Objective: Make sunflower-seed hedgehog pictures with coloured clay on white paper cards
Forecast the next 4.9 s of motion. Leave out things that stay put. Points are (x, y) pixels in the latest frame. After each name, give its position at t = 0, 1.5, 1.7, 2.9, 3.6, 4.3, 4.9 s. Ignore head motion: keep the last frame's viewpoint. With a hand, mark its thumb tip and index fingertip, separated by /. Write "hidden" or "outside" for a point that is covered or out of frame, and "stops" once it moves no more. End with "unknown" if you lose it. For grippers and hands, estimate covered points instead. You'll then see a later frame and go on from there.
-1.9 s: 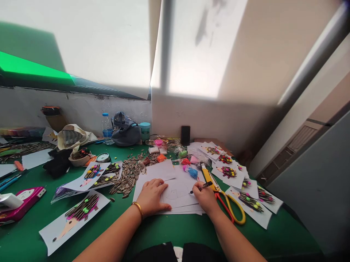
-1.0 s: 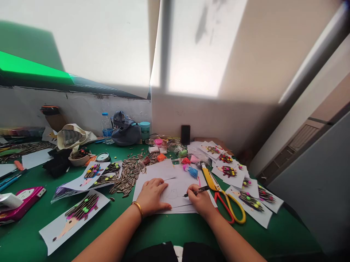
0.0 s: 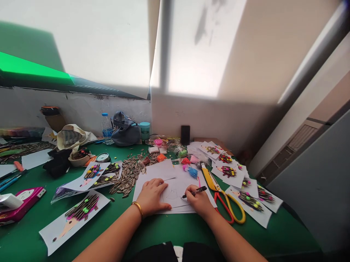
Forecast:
black pen: (194, 192) (196, 191) (198, 189) (198, 191) (199, 190) (187, 195) (182, 195)
right hand: (188, 192)/(186, 196) (190, 192)/(188, 195) (192, 190)/(190, 193) (193, 190)/(192, 195) (193, 190)/(192, 195) (179, 194)/(176, 195) (176, 194)/(173, 195)

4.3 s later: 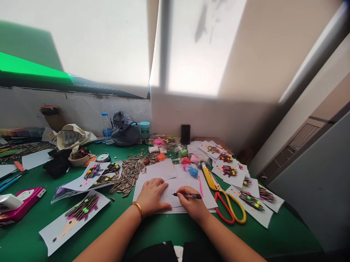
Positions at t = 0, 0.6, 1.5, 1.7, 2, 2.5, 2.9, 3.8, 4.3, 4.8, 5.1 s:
black pen: (187, 195) (182, 194) (186, 192) (190, 191) (195, 187) (192, 183) (186, 186) (188, 185) (188, 186) (191, 187) (192, 187)
right hand: (179, 194)/(176, 195) (176, 194)/(174, 195) (180, 191)/(178, 195) (183, 188)/(181, 192) (188, 183)/(187, 186) (185, 182)/(183, 181) (181, 184)/(177, 187) (183, 183)/(179, 186) (183, 184)/(180, 187) (185, 186)/(182, 188) (186, 186)/(183, 189)

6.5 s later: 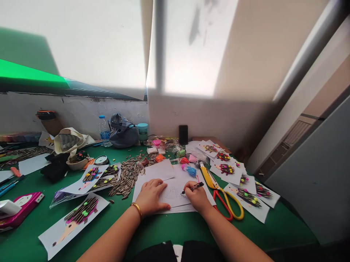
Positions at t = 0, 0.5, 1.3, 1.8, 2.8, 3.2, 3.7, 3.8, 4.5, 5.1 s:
right hand: (187, 189)/(184, 192) (187, 187)/(183, 190) (184, 185)/(180, 187) (183, 185)/(179, 185) (183, 183)/(180, 183) (184, 183)/(181, 185) (186, 183)/(182, 186) (186, 184)/(183, 187) (188, 186)/(185, 190) (190, 185)/(187, 189)

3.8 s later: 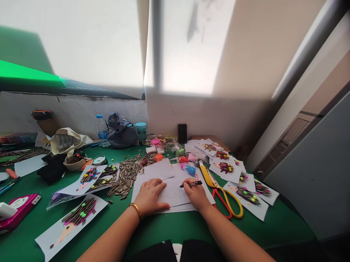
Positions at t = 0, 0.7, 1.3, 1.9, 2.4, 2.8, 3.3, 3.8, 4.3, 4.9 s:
left hand: (168, 209)/(167, 185) (168, 209)/(167, 185) (168, 206)/(167, 185) (164, 199)/(166, 185) stops

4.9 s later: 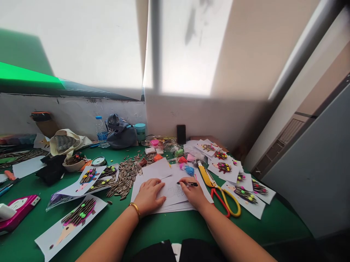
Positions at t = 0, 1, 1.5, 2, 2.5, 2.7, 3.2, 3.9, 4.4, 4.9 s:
black pen: (187, 183) (189, 182) (191, 181) (191, 182) (192, 182) (193, 182) (195, 182) (192, 182) (193, 182) (189, 181)
right hand: (182, 182)/(179, 182) (183, 181)/(181, 181) (186, 181)/(182, 182) (187, 182)/(184, 185) (189, 183)/(185, 186) (189, 183)/(186, 186) (190, 183)/(188, 187) (187, 181)/(184, 184) (188, 181)/(185, 185) (185, 180)/(182, 181)

